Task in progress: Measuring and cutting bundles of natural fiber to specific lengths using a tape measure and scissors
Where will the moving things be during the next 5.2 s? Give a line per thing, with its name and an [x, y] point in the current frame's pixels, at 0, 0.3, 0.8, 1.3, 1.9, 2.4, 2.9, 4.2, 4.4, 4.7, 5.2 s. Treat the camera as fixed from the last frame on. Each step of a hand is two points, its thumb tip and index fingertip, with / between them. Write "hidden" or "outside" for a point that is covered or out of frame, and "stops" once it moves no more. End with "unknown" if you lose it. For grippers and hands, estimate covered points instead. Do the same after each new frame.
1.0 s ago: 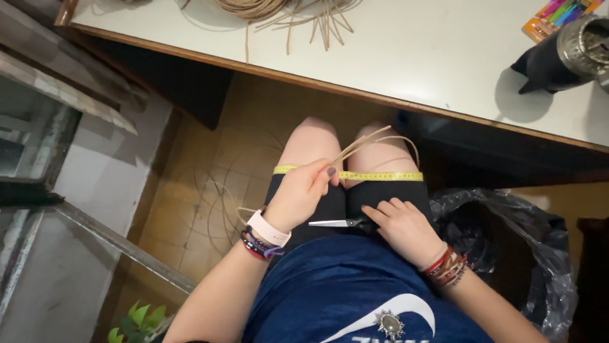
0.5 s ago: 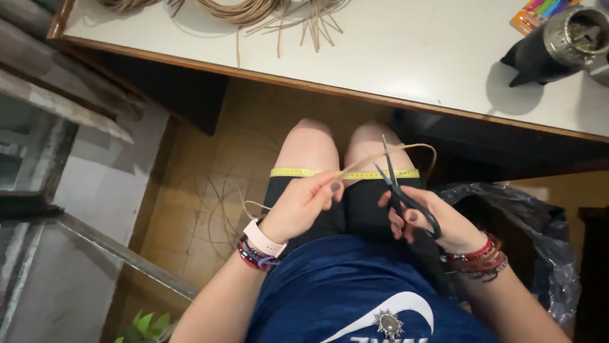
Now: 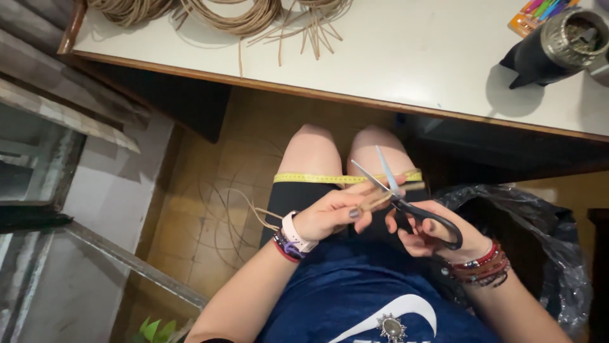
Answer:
black-handled scissors: [401, 204] [379, 215] [352, 217] stops
bunch of tan fiber strands: [364, 205] [323, 163] [341, 178] [363, 184] [367, 183] [342, 153] [360, 150] [321, 207] [343, 187] [338, 197] [340, 164]
left hand: [363, 210]/[365, 230] [321, 170]/[331, 181] [334, 192]/[336, 214] [355, 195]/[358, 213] [360, 190]/[367, 209] [344, 156]/[364, 158] [360, 153]/[372, 171] [381, 224]/[390, 174] [321, 194]/[343, 182] [325, 201]/[342, 171] [289, 181]/[276, 178]
right hand: [420, 216]/[405, 230] [385, 251]/[379, 210] [375, 194]/[371, 187] [396, 156]/[396, 131] [387, 168]/[384, 159] [385, 174]/[384, 148] [359, 173]/[378, 161] [378, 213]/[385, 207] [432, 199]/[441, 206] [409, 210]/[420, 216] [451, 203]/[461, 206]

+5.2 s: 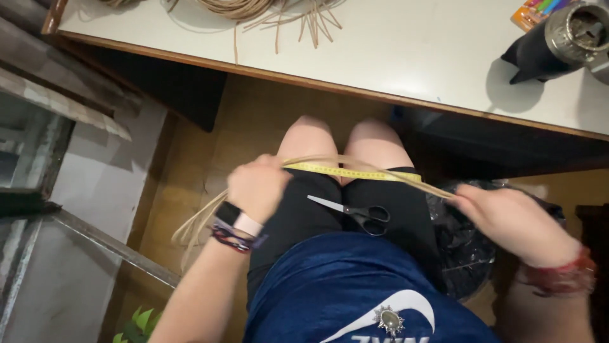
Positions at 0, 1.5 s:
bunch of tan fiber strands: [343, 160] [390, 204]
left hand: [291, 176]/[278, 173] [389, 211]/[369, 209]
right hand: [454, 203]/[463, 205] [421, 208]/[434, 213]

